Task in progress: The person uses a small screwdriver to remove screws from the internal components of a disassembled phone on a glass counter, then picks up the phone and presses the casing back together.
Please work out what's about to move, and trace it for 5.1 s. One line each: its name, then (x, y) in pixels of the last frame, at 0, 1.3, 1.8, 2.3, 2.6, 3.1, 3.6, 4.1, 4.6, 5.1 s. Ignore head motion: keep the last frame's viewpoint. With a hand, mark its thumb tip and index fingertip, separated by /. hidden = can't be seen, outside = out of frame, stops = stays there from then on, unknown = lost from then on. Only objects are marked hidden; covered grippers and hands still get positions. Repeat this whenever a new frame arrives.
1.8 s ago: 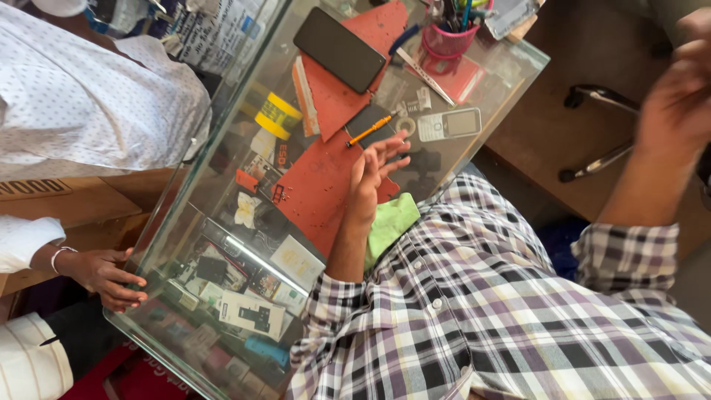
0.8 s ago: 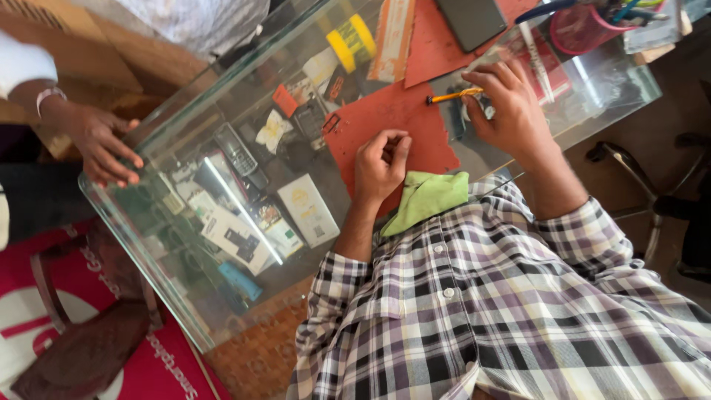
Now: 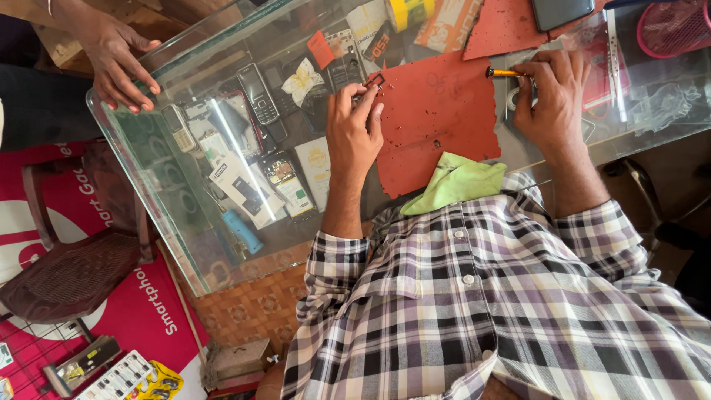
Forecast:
small orange screwdriver: (507, 73) (517, 102) (477, 99) (511, 87) (516, 79) (521, 78) (560, 1) (551, 11) (541, 21) (532, 31)
black smartphone: (562, 11) (562, 11) (562, 11) (562, 11) (562, 11) (562, 11) outside outside outside outside
left hand: (380, 105)/(375, 87) (383, 103)/(379, 93) (393, 109)/(387, 106) (412, 125)/(407, 126) (416, 120)/(411, 118) (412, 122)/(405, 123) stops
right hand: (531, 82)/(525, 76) (531, 89)/(533, 85) (474, 109)/(503, 88) (498, 98)/(539, 69) (502, 91)/(543, 61) (515, 87)/(551, 54) (539, 10)/outside outside outside (545, 14)/outside

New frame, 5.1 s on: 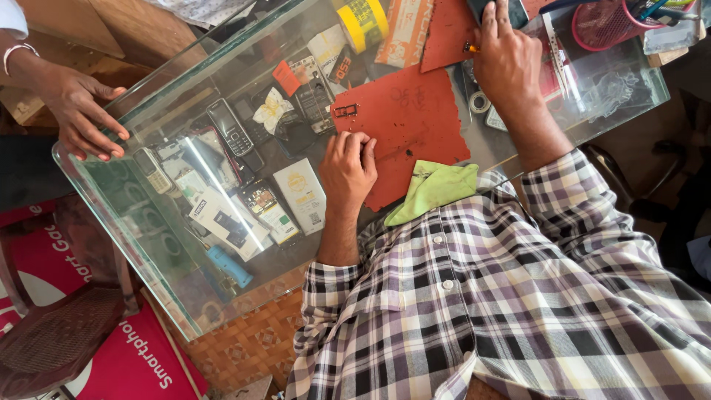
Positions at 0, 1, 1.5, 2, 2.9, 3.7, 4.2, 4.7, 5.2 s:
small orange screwdriver: (471, 48) (493, 95) (509, 129) (519, 124) (512, 125) stops
black smartphone: (497, 11) (475, 44) (416, 158) (410, 156) (411, 159) (412, 169) (410, 169) (409, 169) (404, 158)
left hand: (373, 138)/(364, 144) (339, 129)/(391, 115) (421, 189)/(449, 159) (409, 176)/(443, 145) (401, 174)/(444, 158) (402, 177)/(428, 171) (400, 173)/(426, 170) (400, 170)/(434, 164) (369, 150)/(432, 133)
right hand: (481, 32)/(495, 7) (499, 55)/(496, 39) (478, 102)/(489, 65) (503, 89)/(511, 55) (494, 94)/(501, 61) (492, 93)/(498, 62) (491, 94)/(497, 64) stops

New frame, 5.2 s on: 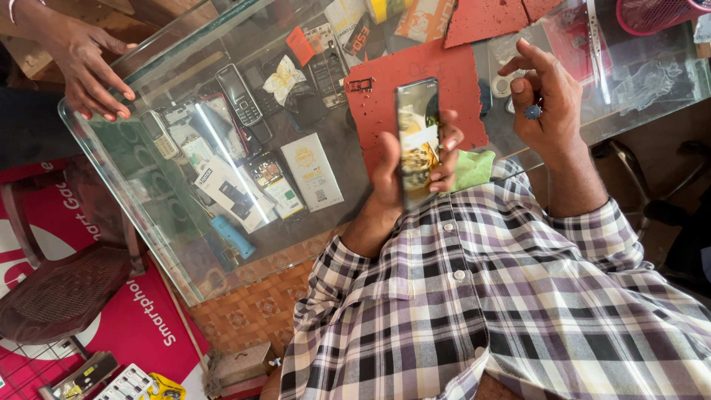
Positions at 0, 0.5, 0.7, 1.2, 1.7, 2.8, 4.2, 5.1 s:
small orange screwdriver: (533, 111) (531, 111) (531, 112) (507, 183) (481, 206) (502, 168) (484, 198) (516, 155)
black smartphone: (419, 141) (417, 142) (421, 137) (422, 126) (424, 128) (431, 132) (423, 117) (433, 127)
left hand: (382, 131)/(451, 115) (370, 128)/(464, 106) (376, 126)/(456, 103) (381, 115)/(440, 98) (382, 115)/(446, 100) (390, 117)/(451, 109) (382, 103)/(440, 91) (395, 109)/(459, 112)
right hand: (515, 74)/(523, 43) (511, 75)/(520, 43) (510, 76)/(516, 50) (485, 154)/(462, 145) (462, 191)/(430, 174) (493, 148)/(463, 110) (474, 184)/(442, 165) (485, 129)/(482, 109)

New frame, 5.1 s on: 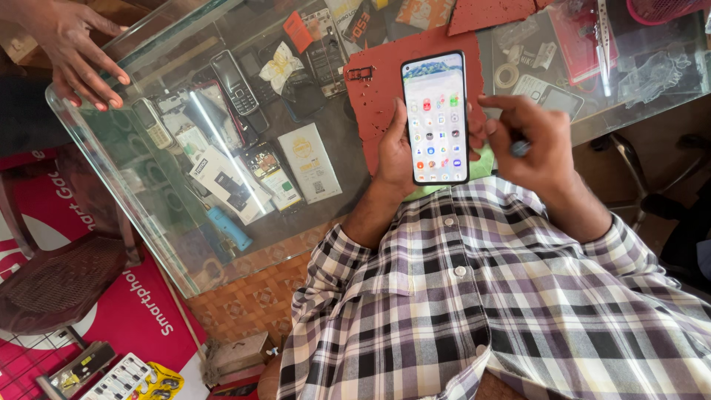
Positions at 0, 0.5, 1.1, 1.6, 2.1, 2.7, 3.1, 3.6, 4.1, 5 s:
small orange screwdriver: (519, 148) (529, 124) (526, 122) (526, 117) (533, 116) (534, 119) (523, 99) (564, 96) (576, 135) (603, 178)
black smartphone: (435, 119) (445, 138) (443, 138) (445, 136) (450, 136) (450, 138) (439, 139) (464, 140) (480, 147) (497, 180)
left hand: (396, 100)/(462, 103) (416, 106)/(470, 129) (408, 110)/(471, 128) (408, 113)/(475, 128) (417, 112)/(466, 116) (433, 113)/(479, 123) (435, 121)/(506, 142) (433, 156)/(486, 136) (480, 176)/(458, 124) (474, 199)/(461, 158)
right hand: (488, 121)/(486, 100) (474, 131)/(480, 141) (473, 132)/(479, 141) (479, 130)/(486, 134) (481, 125)/(483, 130) (480, 123)/(472, 112) (489, 98)/(482, 95) (529, 95)/(515, 87) (525, 129)/(520, 111) (540, 174)/(535, 148)

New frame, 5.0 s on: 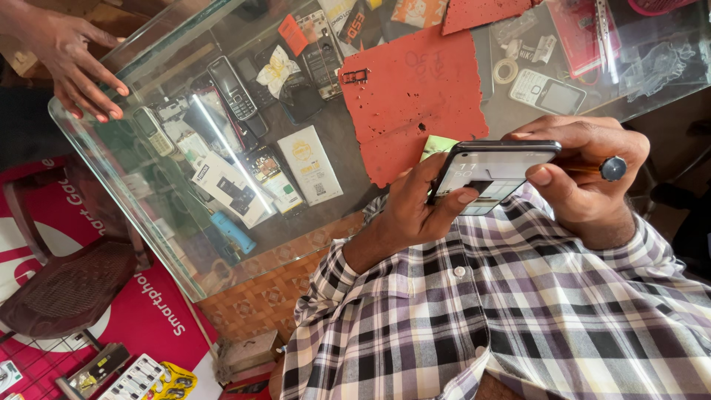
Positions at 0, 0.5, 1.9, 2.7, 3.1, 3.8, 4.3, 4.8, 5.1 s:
small orange screwdriver: (598, 169) (591, 171) (552, 80) (513, 72) (481, 42) outside (608, 78) outside hidden
black smartphone: (491, 174) (491, 183) (478, 119) (450, 111) (429, 91) outside outside stops
left hand: (469, 194)/(455, 154) (469, 204)/(460, 161) (449, 150)/(441, 109) (422, 132)/(407, 99) (408, 118)/(394, 93) (397, 100)/(394, 85) (405, 101)/(406, 88) (429, 104)/(420, 90) (442, 102)/(430, 90)
right hand: (533, 167)/(528, 141) (539, 168)/(526, 141) (518, 67)/(504, 80) (480, 65)/(467, 64) (450, 45)/(446, 53) outside (485, 63)/(514, 35) outside outside

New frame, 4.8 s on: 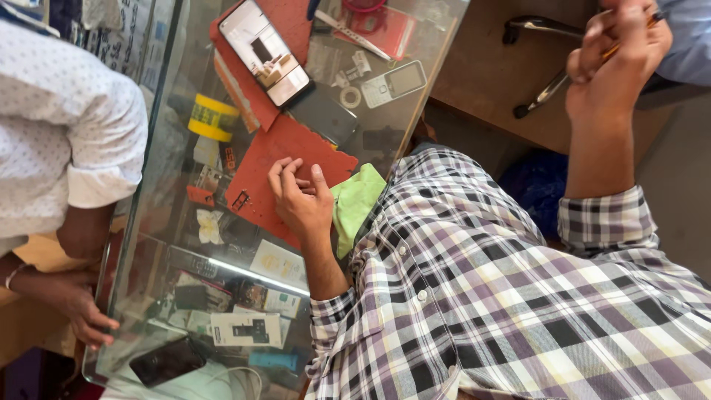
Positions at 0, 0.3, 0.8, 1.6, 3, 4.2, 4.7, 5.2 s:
small orange screwdriver: (614, 48) hidden hidden hidden (288, 184) (281, 161) (275, 141) (273, 141)
disassembled phone with exposed battery: hidden hidden outside (297, 176) (281, 191) stops
left hand: (316, 167)/(302, 162) (322, 159)/(307, 157) (297, 190)/(295, 182) (268, 216)/(264, 217) (301, 197)/(271, 212) (293, 155)/(264, 163) (298, 157)/(258, 146) (291, 159)/(260, 149)
right hand: (626, 4)/(609, 16) (606, 14)/(641, 2) (563, 11)/outside (315, 196)/(285, 203) (293, 187)/(289, 163) (289, 157)/(278, 160) (286, 134)/(271, 137) (283, 137)/(276, 131)

